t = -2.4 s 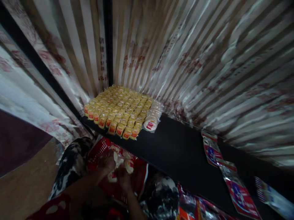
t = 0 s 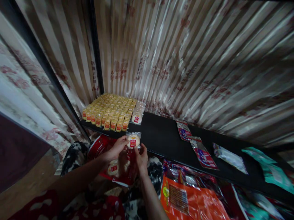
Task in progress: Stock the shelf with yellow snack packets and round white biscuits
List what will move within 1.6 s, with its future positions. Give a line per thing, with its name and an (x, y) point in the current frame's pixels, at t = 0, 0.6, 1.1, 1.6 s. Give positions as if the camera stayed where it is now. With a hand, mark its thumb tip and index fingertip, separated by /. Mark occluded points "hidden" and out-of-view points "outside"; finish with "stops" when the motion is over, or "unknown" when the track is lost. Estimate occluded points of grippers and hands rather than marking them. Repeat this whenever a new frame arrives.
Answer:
round white biscuit packet: (133, 141) (138, 128) (136, 121) (136, 119)
left hand: (131, 142)/(131, 141) (137, 133)/(135, 125) (137, 132)/(137, 123) (137, 129)/(137, 123)
right hand: (136, 146)/(140, 144) (142, 131)/(142, 131) (139, 125)/(139, 125) (139, 124)/(141, 122)

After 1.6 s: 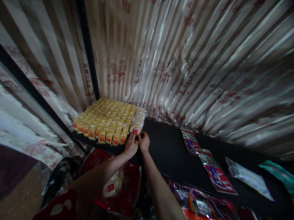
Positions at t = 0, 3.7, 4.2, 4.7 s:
round white biscuit packet: hidden (114, 182) (117, 192) (138, 161)
left hand: (136, 142)/(136, 133) (106, 185)/(106, 169) (114, 192)/(116, 182) (127, 168)/(128, 157)
right hand: (139, 135)/(140, 132) (119, 195)/(125, 182) (125, 197)/(127, 187) (141, 168)/(143, 162)

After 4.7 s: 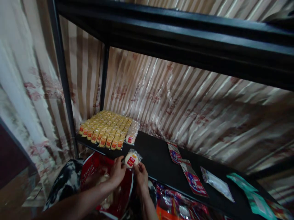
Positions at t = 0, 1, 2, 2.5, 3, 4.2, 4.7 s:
round white biscuit packet: (132, 160) (130, 139) stops
round white biscuit packet: hidden hidden hidden hidden hidden (119, 166) (127, 155)
left hand: (123, 166)/(124, 158) (130, 147)/(129, 143) unknown
right hand: (134, 165)/(136, 162) (133, 143)/(134, 141) (105, 183)/(104, 182) (95, 189)/(95, 188) (99, 184)/(100, 187) (122, 168)/(125, 161) (129, 158)/(130, 157)

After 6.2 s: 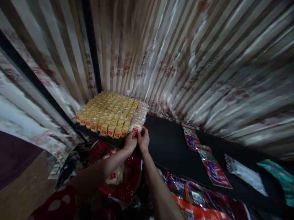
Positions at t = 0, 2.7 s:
right hand: (139, 132)/(142, 128) (123, 169)/(123, 164)

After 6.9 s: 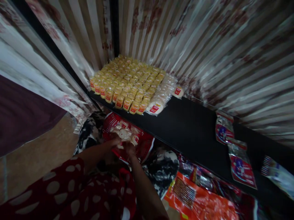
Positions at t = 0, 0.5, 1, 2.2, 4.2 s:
round white biscuit packet: hidden hidden (126, 142) (181, 116) (179, 95)

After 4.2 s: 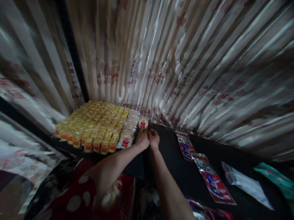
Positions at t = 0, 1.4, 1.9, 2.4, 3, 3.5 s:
round white biscuit packet: hidden hidden hidden (98, 183) (118, 183) (146, 153)

